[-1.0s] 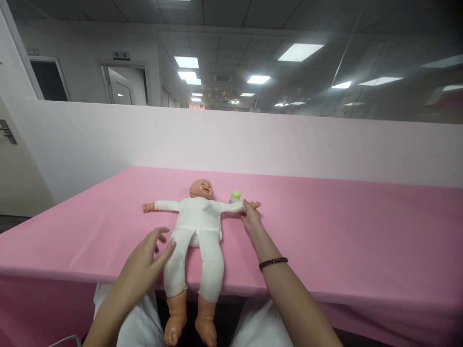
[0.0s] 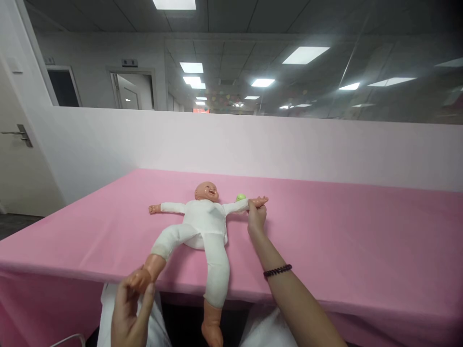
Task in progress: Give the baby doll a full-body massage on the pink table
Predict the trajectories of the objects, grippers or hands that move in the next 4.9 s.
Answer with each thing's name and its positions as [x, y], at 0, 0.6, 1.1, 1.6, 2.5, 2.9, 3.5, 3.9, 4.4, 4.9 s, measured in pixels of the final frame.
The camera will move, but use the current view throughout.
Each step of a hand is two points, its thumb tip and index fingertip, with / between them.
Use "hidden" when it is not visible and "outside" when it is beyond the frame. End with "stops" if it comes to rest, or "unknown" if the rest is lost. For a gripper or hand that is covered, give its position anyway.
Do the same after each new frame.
left hand: [152, 285]/[143, 274] [202, 241]/[204, 226] [138, 258]/[137, 252] [143, 279]/[137, 274] [186, 237]/[186, 225] [140, 278]/[133, 270] [150, 283]/[142, 270] [189, 244]/[187, 230] [175, 240]/[170, 234] unknown
right hand: [249, 200]/[257, 197] [219, 217]/[211, 206] [251, 200]/[259, 196] [254, 202]/[260, 198] [218, 213]/[212, 202] [252, 199]/[258, 194] unknown

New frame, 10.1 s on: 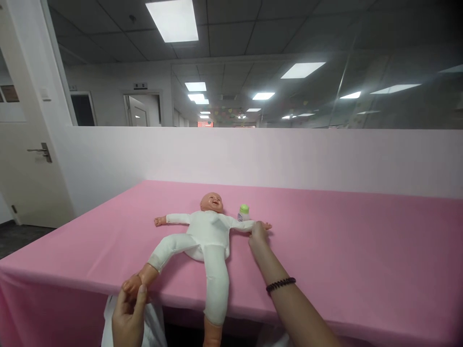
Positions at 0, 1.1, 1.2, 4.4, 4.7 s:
left hand: [143, 281]/[138, 276] [192, 249]/[190, 234] [192, 249]/[192, 234] [190, 212]/[188, 204] [197, 223]/[202, 216]

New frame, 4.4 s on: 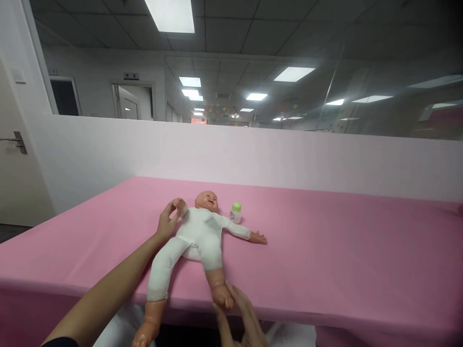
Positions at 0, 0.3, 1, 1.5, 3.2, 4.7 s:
left hand: [181, 210]/[179, 202] [188, 221]/[194, 213] [172, 206]/[168, 203] [174, 208]/[168, 202] [186, 218]/[190, 210] [174, 209]/[169, 203]

